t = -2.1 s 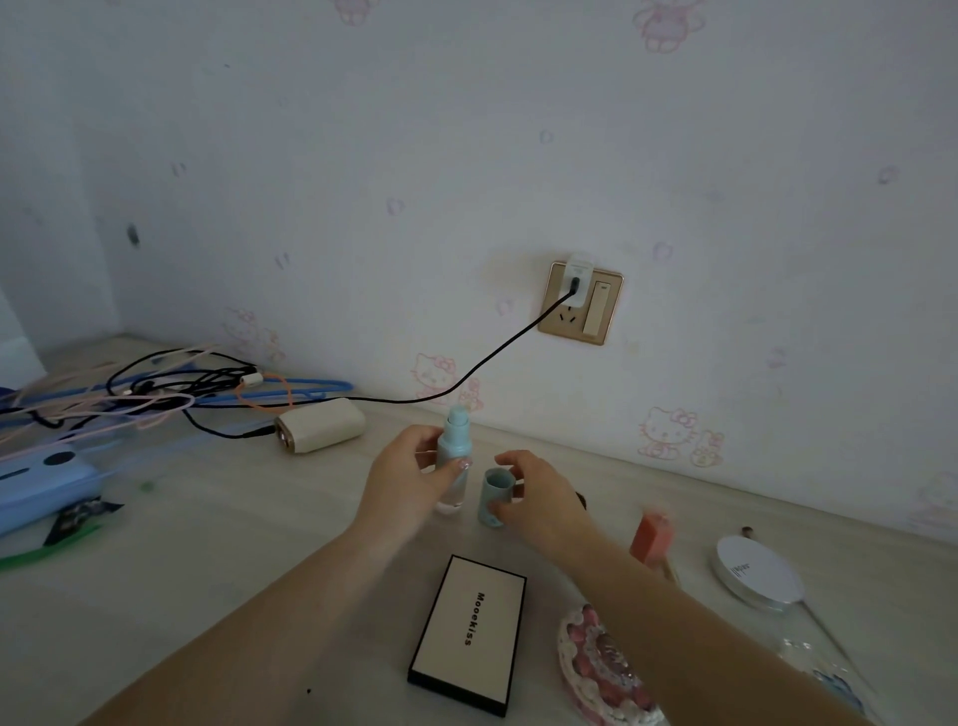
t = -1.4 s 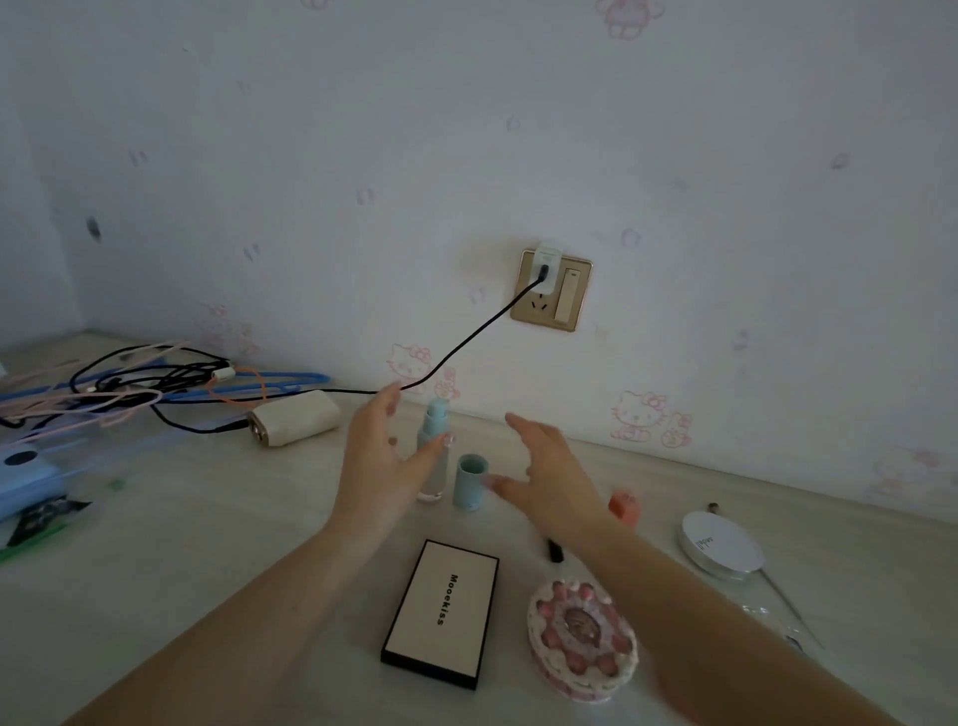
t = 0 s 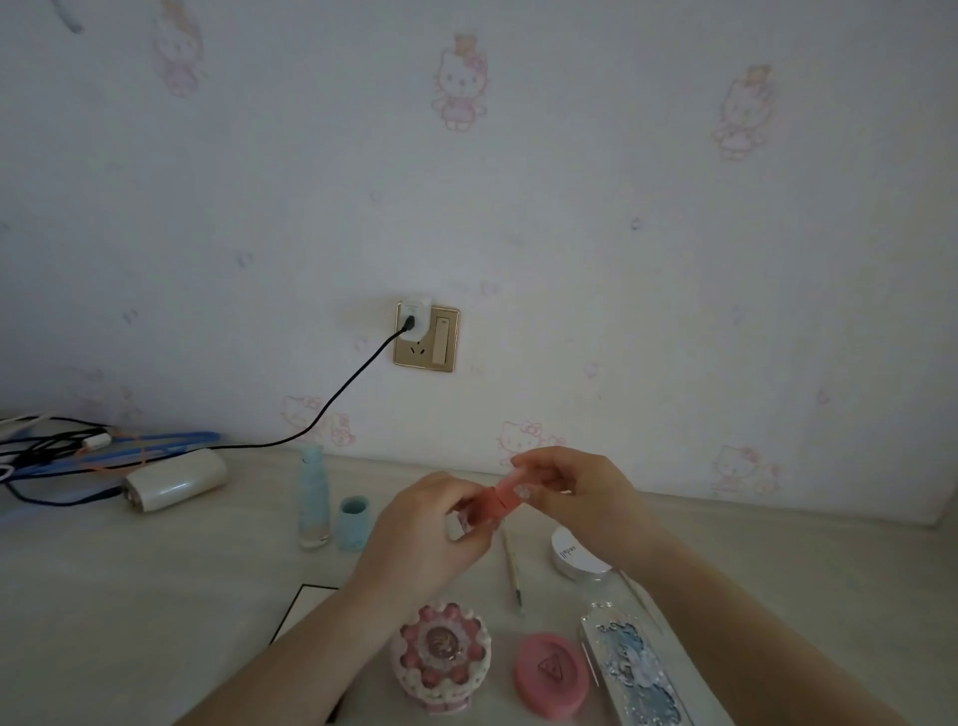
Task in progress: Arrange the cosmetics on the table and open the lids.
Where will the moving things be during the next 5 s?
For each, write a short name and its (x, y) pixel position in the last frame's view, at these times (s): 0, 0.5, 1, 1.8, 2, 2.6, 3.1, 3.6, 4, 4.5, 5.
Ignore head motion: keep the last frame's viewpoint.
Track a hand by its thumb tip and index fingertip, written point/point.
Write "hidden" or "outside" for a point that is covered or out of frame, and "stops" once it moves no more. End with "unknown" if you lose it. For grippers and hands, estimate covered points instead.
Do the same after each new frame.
coral lip gloss bottle: (482, 509) (451, 536) (426, 549) (415, 570) (407, 561) (381, 526) (382, 545) stops
coral lip gloss applicator cap: (507, 493) (488, 531) (468, 543) (472, 558) (479, 551) (445, 517) (409, 517) (404, 525) stops
black powder brush: (427, 556) (427, 556) (427, 556) (427, 556) (427, 556) (427, 556) (427, 556) (427, 556) (427, 556) (427, 556) (440, 513)
left hand: (498, 522)/(495, 502) (462, 556)/(469, 522) (436, 568)/(443, 530) (424, 591)/(428, 554) (411, 581)/(417, 549) (392, 533)/(383, 525) (394, 541)/(376, 562) (397, 553)/(386, 561) (353, 545)/(356, 505) (432, 548)/(437, 547) (427, 553)/(429, 545)
right hand: (513, 487)/(509, 465) (471, 508)/(492, 551) (461, 505)/(484, 555) (472, 560)/(474, 540) (488, 555)/(484, 535) (433, 528)/(446, 522) (401, 526)/(407, 512) (403, 531)/(404, 517) (434, 503)/(446, 462) (572, 510)/(570, 490) (637, 560)/(623, 546)

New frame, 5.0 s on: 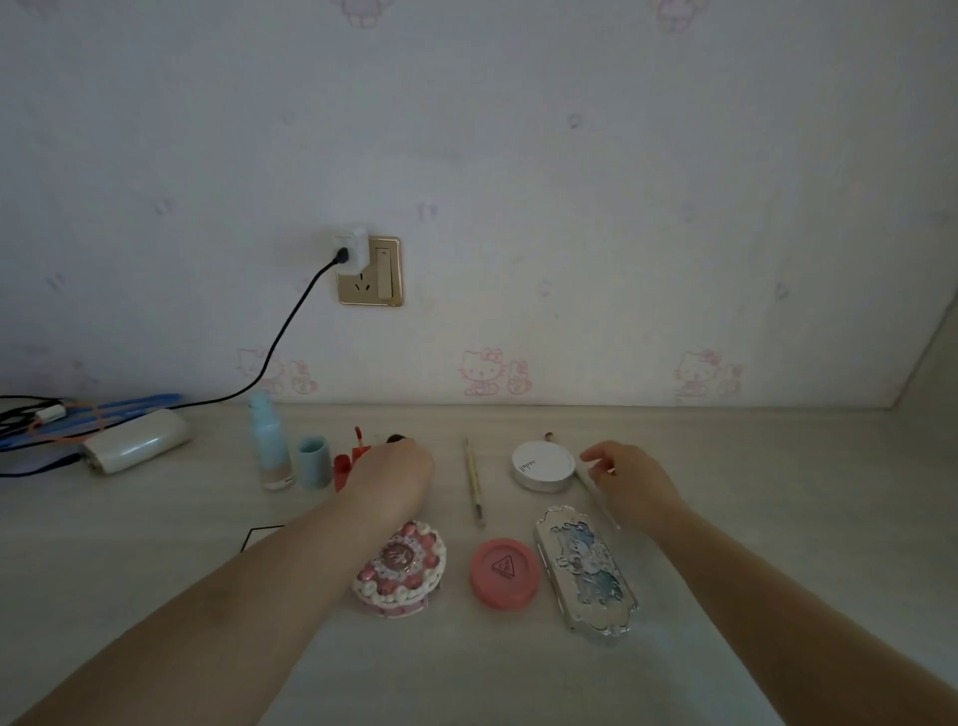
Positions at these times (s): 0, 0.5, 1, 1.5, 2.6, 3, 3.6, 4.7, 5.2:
black powder brush: (397, 442) (439, 448) (426, 447) (236, 673) outside outside outside stops
thin pale eyeshadow brush: (587, 481) (583, 458) (571, 407) (391, 517) (272, 687) (278, 689) (277, 695) hidden hidden
left hand: (391, 481)/(394, 475) (406, 457)/(418, 456) (401, 470)/(404, 462) (205, 711)/(203, 694) outside/(272, 725) outside/(241, 720) outside/(241, 693) (452, 482)/(479, 470) (447, 475)/(451, 476)
right hand: (594, 465)/(582, 455) (603, 459)/(599, 448) (583, 421)/(578, 407) (416, 539)/(395, 530) (293, 678)/(268, 649) (302, 682)/(287, 642) (301, 681)/(290, 661) (470, 494)/(480, 486) (486, 492)/(489, 478)

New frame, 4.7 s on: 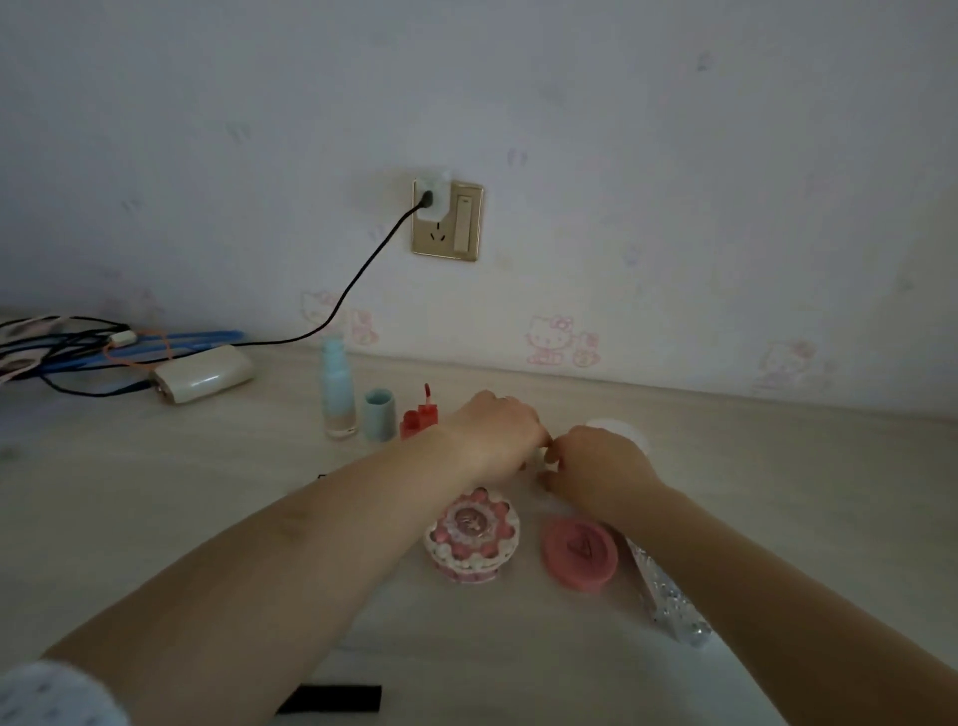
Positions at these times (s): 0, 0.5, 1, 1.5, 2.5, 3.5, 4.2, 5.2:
pale yellow makeup pencil: (540, 454) (547, 460) (563, 427) (427, 511) outside outside outside hidden
left hand: (520, 452)/(547, 442) (512, 443)/(518, 445) (522, 421)/(509, 413) (388, 526)/(396, 500) outside outside (423, 539)/(441, 507) (617, 464)/(604, 440)
right hand: (538, 466)/(546, 459) (554, 465)/(556, 451) (612, 444)/(600, 454) (469, 523)/(448, 506) outside/(278, 715) outside/(277, 711) (510, 541)/(498, 505) (608, 467)/(614, 407)

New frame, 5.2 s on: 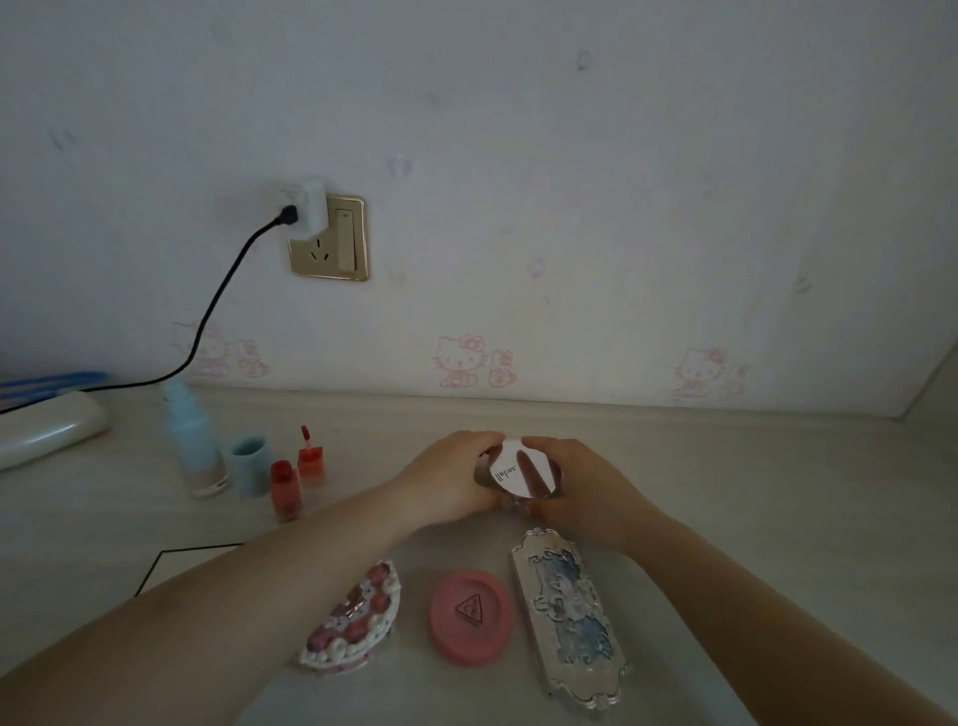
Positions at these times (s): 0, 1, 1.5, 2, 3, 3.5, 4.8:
round silver powder compact: (518, 472) (454, 431) (432, 437) (436, 424) (412, 475) stops
black and cream rectangular palette: (183, 566) (183, 566) (183, 566) (183, 566) hidden hidden (192, 613)
left hand: (523, 500)/(511, 472) (439, 391)/(472, 385) (423, 397)/(439, 400) (397, 395)/(429, 400) (372, 482)/(372, 480) (377, 472)/(383, 475) (106, 621)/(136, 570)
right hand: (514, 503)/(522, 433) (438, 408)/(436, 382) (424, 417)/(416, 426) (466, 377)/(449, 354) (482, 425)/(455, 405) (482, 433)/(470, 412) (113, 604)/(186, 531)

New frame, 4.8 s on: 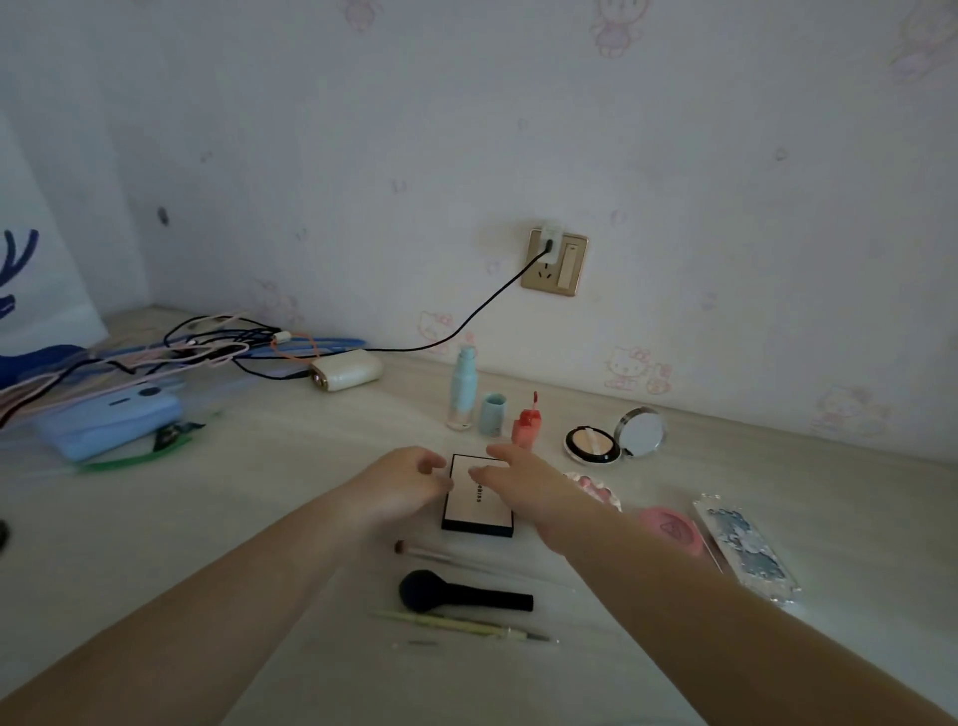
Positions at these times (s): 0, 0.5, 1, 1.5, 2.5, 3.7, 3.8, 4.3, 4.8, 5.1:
black and cream rectangular palette: (479, 494) (475, 474) (526, 435) (636, 437) (773, 446) (735, 465) (735, 466) (745, 468) (734, 472) (734, 472)
left hand: (449, 480)/(445, 461) (446, 478)/(491, 440) (528, 423)/(533, 416) (637, 416)/(664, 419) (718, 447)/(744, 443) (706, 470)/(705, 470) (707, 472)/(706, 469) (710, 466)/(724, 464) (639, 434)/(637, 421) (565, 504)/(551, 457)
right hand: (470, 466)/(484, 440) (457, 458)/(475, 429) (522, 406)/(530, 394) (633, 397)/(622, 391) (834, 443)/(813, 438) (790, 466)/(769, 461) (791, 465)/(768, 461) (796, 461)/(787, 456) (707, 435)/(694, 421) (601, 514)/(596, 451)

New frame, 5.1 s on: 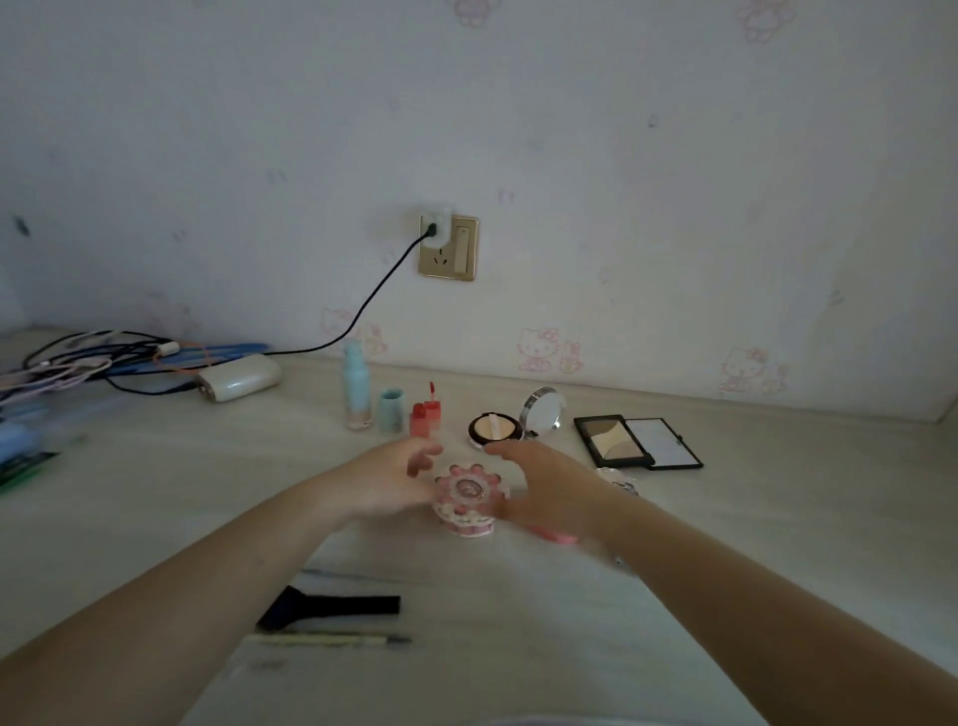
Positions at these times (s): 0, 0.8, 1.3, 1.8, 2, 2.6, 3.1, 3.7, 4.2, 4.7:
pink and white cake-shaped compact: (470, 495) (431, 460) (372, 450) (331, 452) (326, 439) (308, 456) (311, 464) (320, 465) stops
left hand: (448, 496)/(442, 448) (411, 434)/(427, 438) (374, 420)/(411, 432) (344, 419)/(373, 422) (299, 406)/(343, 425) (313, 497)/(296, 461) (318, 503)/(301, 488) (324, 508)/(300, 482) (315, 465)/(296, 415) (515, 518)/(509, 462)
right hand: (482, 502)/(484, 437) (432, 504)/(437, 402) (359, 480)/(378, 379) (318, 430)/(329, 387) (362, 388)/(351, 368) (381, 403)/(372, 405) (379, 404)/(367, 412) (371, 408)/(358, 417) (401, 435)/(404, 428) (558, 493)/(557, 434)

